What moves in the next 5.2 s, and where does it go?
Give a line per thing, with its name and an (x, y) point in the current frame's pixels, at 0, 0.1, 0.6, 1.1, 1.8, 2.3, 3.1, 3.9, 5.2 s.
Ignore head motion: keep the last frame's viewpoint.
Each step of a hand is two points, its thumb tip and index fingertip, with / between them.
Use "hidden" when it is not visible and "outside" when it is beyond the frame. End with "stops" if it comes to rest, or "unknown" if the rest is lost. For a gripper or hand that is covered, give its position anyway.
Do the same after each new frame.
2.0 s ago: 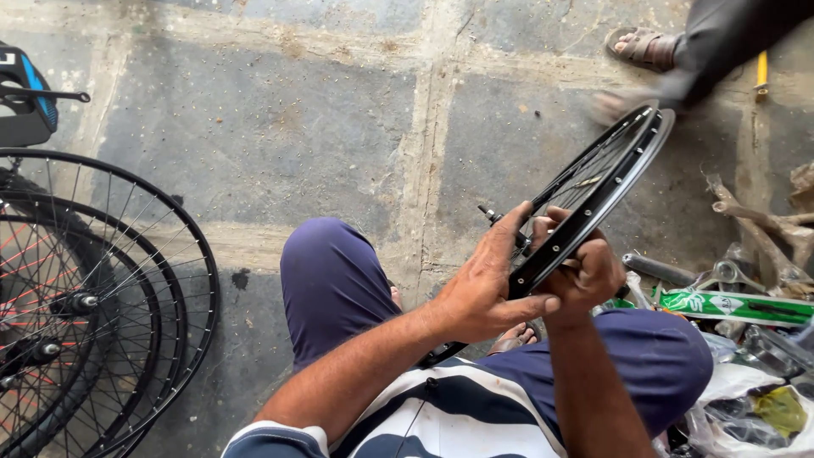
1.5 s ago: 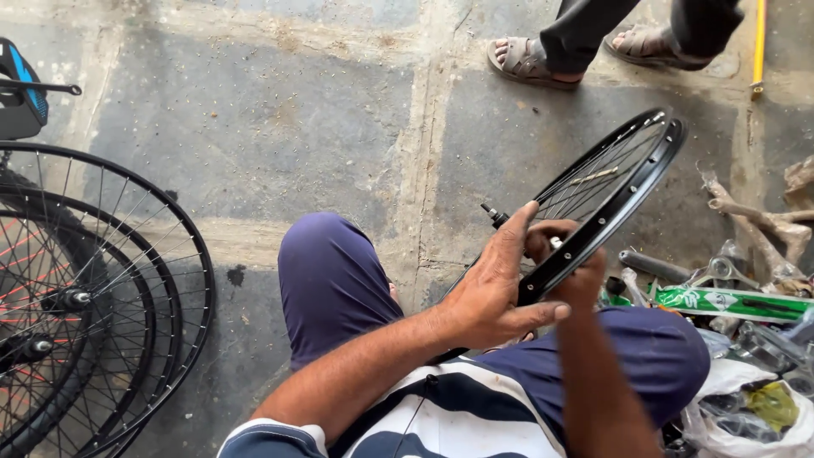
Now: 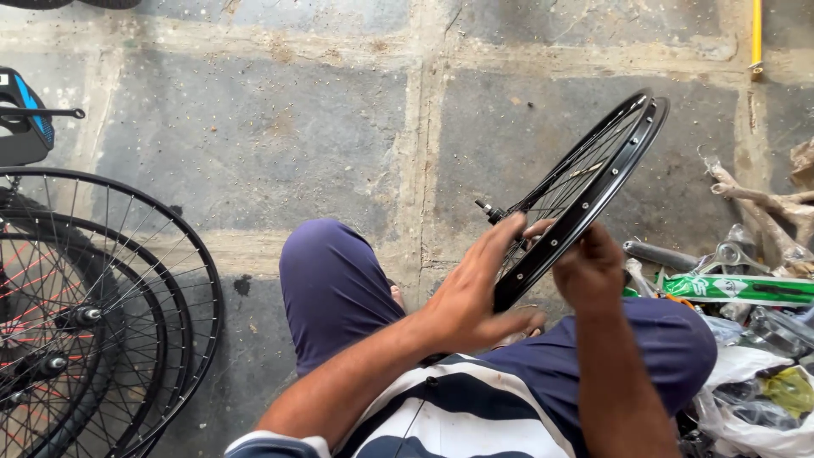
black spoked bicycle wheel: (566, 204) (565, 206) (560, 202) (564, 203) (562, 203) (560, 200) (558, 205) (540, 200) (492, 199)
small round metal spoke key: hidden (552, 228) (546, 225) (540, 222) hidden hidden hidden (539, 245) (559, 307)
left hand: (531, 320)/(511, 224) (505, 338)/(513, 262) (521, 288)/(523, 191) (534, 294)/(506, 193) (545, 298)/(507, 196) (530, 306)/(508, 208) (521, 295)/(510, 195) (503, 289)/(517, 203) (416, 269)/(418, 183)
right hand: (552, 247)/(554, 230) (582, 232)/(575, 220) (561, 239)/(563, 221) (531, 232)/(539, 218) (565, 248)/(569, 229) (557, 247)/(548, 217) (574, 221)/(556, 213) (518, 242)/(550, 259) (567, 303)/(573, 301)

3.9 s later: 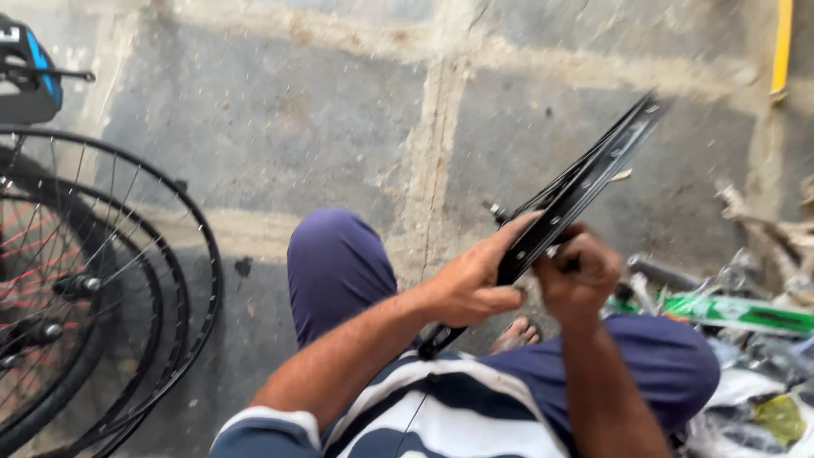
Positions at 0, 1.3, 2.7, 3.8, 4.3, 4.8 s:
black spoked bicycle wheel: (560, 207) (507, 202) (528, 211) (525, 214) (531, 217) (555, 215)
small round metal spoke key: (552, 252) (559, 315) hidden hidden hidden hidden
small round metal spoke key: hidden (573, 329) (538, 235) (526, 222) (533, 219) (539, 215)
left hand: (514, 293)/(535, 208) (428, 266)/(437, 179) (491, 295)/(504, 218) (486, 286)/(482, 199) (495, 293)/(494, 192) (513, 305)/(506, 203)
right hand: (531, 247)/(562, 268) (567, 312)/(573, 310) (529, 252)/(540, 241) (511, 235)/(532, 225) (533, 221)/(527, 197) (528, 215)/(555, 224)

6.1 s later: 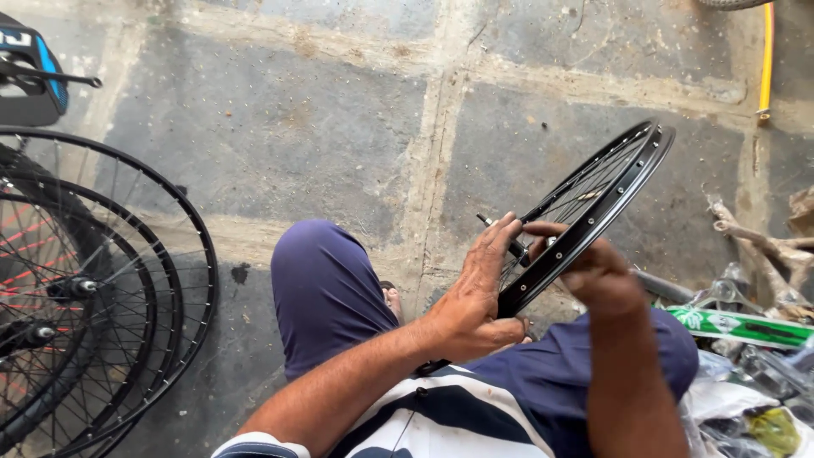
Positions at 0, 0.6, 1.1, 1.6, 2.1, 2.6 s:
left hand: (517, 327)/(515, 221) (521, 322)/(513, 221) (517, 312)/(508, 211) (517, 318)/(511, 220) (481, 333)/(508, 262) (502, 326)/(494, 225)
right hand: (546, 278)/(534, 237) (551, 248)/(557, 238) (557, 252)/(546, 216) (533, 253)/(548, 235) (595, 219)/(593, 209) (568, 244)/(555, 235)

